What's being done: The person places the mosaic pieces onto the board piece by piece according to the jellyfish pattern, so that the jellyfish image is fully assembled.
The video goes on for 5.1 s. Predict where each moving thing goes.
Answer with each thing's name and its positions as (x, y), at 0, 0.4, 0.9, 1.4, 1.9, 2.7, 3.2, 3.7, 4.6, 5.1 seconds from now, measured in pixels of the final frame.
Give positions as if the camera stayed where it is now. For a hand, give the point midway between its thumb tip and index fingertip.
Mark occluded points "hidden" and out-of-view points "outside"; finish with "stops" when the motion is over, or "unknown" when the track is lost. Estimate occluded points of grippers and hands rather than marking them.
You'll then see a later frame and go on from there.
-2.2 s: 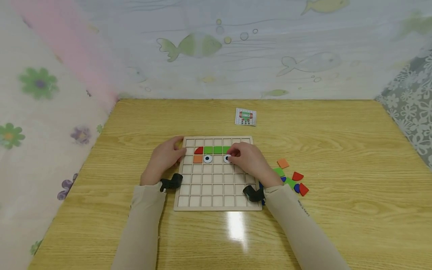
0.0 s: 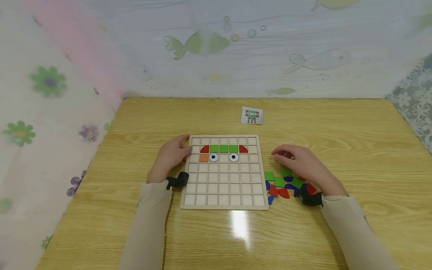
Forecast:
orange square tile: (290, 163) (290, 163) (289, 164) (288, 161) (287, 160) (281, 156) (282, 151) (277, 151) (263, 151) (255, 154)
right hand: (271, 156) (280, 155) (282, 158) (284, 162) (283, 159) (276, 153) (277, 148) (273, 148) (260, 148) (253, 150)

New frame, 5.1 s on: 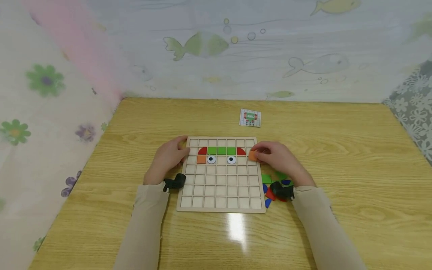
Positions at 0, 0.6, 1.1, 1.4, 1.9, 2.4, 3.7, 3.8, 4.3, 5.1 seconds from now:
orange square tile: (253, 156) (244, 159) stops
red quarter-circle tile: (303, 179) (303, 179) (303, 179) (303, 179) (303, 179) (303, 179) (297, 172) (297, 171) (300, 163) (251, 164)
right hand: (251, 153) (243, 157) (242, 157) (249, 154) (268, 160) (290, 169) (294, 174) (294, 174) (292, 166) (248, 158)

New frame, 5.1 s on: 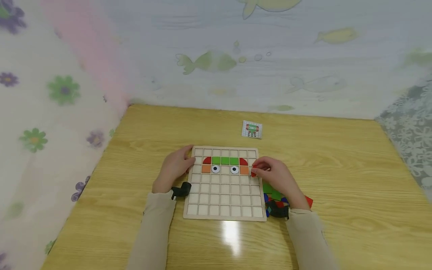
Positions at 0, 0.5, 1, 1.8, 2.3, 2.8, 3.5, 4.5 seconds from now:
red quarter-circle tile: (254, 173) (236, 166) (216, 170) (207, 175) stops
right hand: (250, 168) (234, 162) (216, 167) (206, 171) (204, 175) (204, 174) (202, 177) (202, 177)

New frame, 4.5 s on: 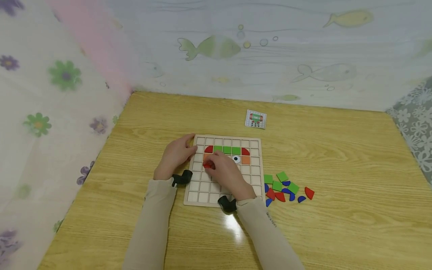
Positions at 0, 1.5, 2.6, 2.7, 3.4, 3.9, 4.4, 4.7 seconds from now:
green square tile: (282, 176) (282, 176) (282, 176) (282, 176) (282, 177) (282, 172) (278, 169) (274, 165)
right hand: (203, 167) (233, 161) (272, 166) (273, 168) (279, 177) (279, 171) (274, 165) (270, 162)

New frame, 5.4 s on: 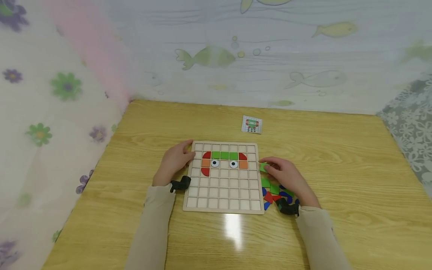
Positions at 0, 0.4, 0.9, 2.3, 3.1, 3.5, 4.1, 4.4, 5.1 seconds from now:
green square tile: (263, 167) (256, 166) (250, 165) (225, 167) (215, 170) stops
right hand: (259, 165) (252, 163) (246, 162) (223, 163) (214, 168) (214, 170) (215, 169) (216, 166) (237, 165)

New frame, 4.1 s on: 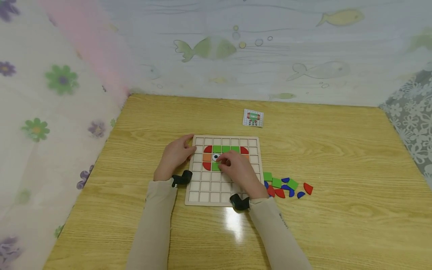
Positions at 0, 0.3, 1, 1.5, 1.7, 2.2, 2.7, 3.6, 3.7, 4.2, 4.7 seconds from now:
green square tile: (267, 176) (267, 176) (267, 176) (267, 176) (267, 176) (267, 176) (267, 176) (268, 173) (267, 172) (264, 168) (255, 160)
right hand: (216, 164) (218, 161) (239, 160) (257, 161) (260, 163) (261, 170) (263, 175) (264, 172) (264, 170) (260, 163) (252, 157)

